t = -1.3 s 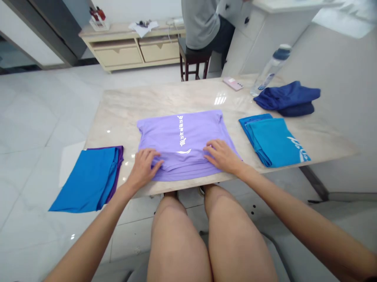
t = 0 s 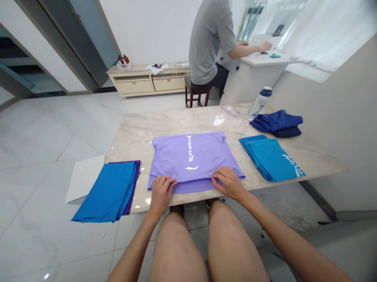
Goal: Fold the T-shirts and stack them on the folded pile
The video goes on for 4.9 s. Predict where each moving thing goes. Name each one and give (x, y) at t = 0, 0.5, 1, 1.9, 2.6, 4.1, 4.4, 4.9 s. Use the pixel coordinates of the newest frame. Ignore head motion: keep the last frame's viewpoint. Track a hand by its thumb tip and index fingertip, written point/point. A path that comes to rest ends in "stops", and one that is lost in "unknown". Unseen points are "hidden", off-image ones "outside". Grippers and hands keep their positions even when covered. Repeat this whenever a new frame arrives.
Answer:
lavender T-shirt: (193, 161) (198, 161) (197, 162) (185, 165) (172, 168) (170, 173) (173, 178) (172, 179)
left hand: (174, 182)/(175, 182) (175, 187)/(176, 187) (237, 172)/(231, 171) (220, 172)/(222, 172) (159, 179)/(162, 177) (145, 189)/(145, 192) (149, 179)/(147, 177) (161, 173)/(159, 175)
right hand: (213, 177)/(211, 179) (232, 178)/(230, 180) (275, 195)/(265, 197) (224, 143)/(226, 150) (174, 138)/(176, 138) (190, 204)/(189, 207) (195, 170)/(195, 170) (184, 172)/(192, 173)

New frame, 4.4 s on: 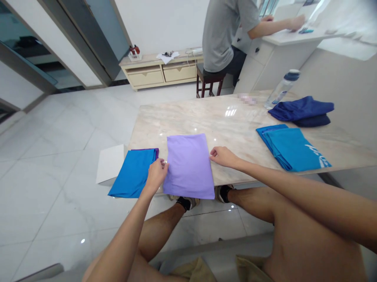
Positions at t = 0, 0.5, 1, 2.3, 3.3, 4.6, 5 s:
lavender T-shirt: (188, 165) (189, 165) (183, 143) (173, 141) (193, 168) (195, 169) (196, 170)
left hand: (167, 165)/(165, 163) (178, 159)/(176, 162) (163, 142)/(162, 141) unknown
right hand: (210, 158)/(209, 159) (199, 160)/(207, 161) (208, 132)/(208, 132) (203, 118)/(207, 121) (203, 178)/(195, 164) (222, 176)/(221, 181) (222, 174)/(221, 176)

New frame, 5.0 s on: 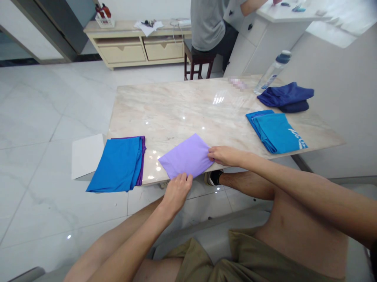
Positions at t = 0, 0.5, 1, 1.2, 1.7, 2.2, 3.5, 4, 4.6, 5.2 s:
lavender T-shirt: (187, 157) (185, 155) (183, 152) (183, 152) (182, 151) (177, 147) (178, 144) (178, 148) stops
left hand: (183, 183)/(188, 183) (180, 178)/(186, 175) (186, 177)/(181, 170) (183, 173)/(180, 171) (171, 170)/(176, 167) (161, 160)/(160, 156) (158, 161)/(163, 157) (159, 161)/(164, 160) (174, 147)/(174, 137) (167, 155)/(157, 145)
right hand: (213, 160)/(212, 163) (210, 154)/(209, 157) (212, 157)/(211, 161) (212, 157)/(210, 160) (212, 158)/(210, 161) (197, 157)/(197, 155) (174, 161)/(173, 159) (197, 158)/(194, 158) (178, 147)/(176, 137) (191, 147)/(193, 136)

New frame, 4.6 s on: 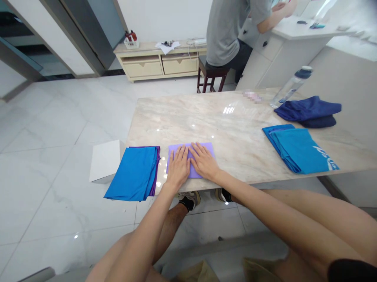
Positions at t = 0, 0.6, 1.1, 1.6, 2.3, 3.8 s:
lavender T-shirt: (191, 160) (196, 162) (196, 167) (209, 183) hidden (131, 176)
left hand: (188, 158)/(189, 148) (181, 165)/(171, 155) unknown
right hand: (192, 158)/(190, 148) (204, 158)/(207, 148) (208, 152)/(206, 145) (216, 173)/(218, 177) (214, 263)/(212, 240) (157, 159)/(162, 157)

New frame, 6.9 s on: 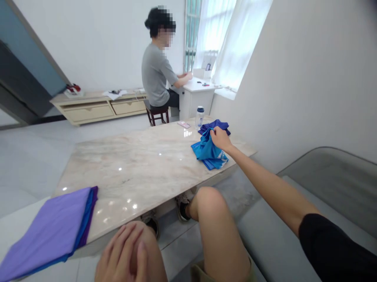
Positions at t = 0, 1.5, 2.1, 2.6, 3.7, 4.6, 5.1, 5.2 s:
turquoise T-shirt with white print: (210, 147) (143, 106) (125, 107) (150, 163) (157, 166) (160, 166) (161, 171) (161, 171)
left hand: (139, 249)/(145, 226) outside unknown
right hand: (211, 131)/(210, 135) outside outside/(245, 5) unknown

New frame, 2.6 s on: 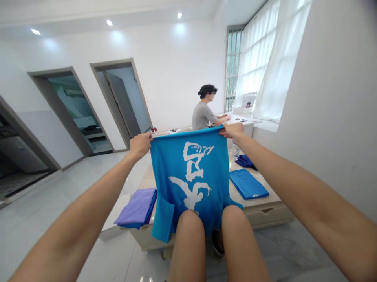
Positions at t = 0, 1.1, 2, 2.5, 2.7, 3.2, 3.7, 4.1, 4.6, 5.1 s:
turquoise T-shirt with white print: (191, 176) (196, 182) (198, 183) (198, 186) (199, 187) (198, 186) (198, 187) (197, 187) (197, 191) (197, 193)
left hand: (151, 136)/(151, 138) (170, 201)/(170, 202) (173, 206)/(175, 203) (172, 217)/(178, 212) (174, 220)/(179, 214) (176, 219)/(179, 218) (168, 226)/(168, 228) (175, 216)/(174, 226) (172, 224)/(170, 237) (168, 237)/(166, 240)

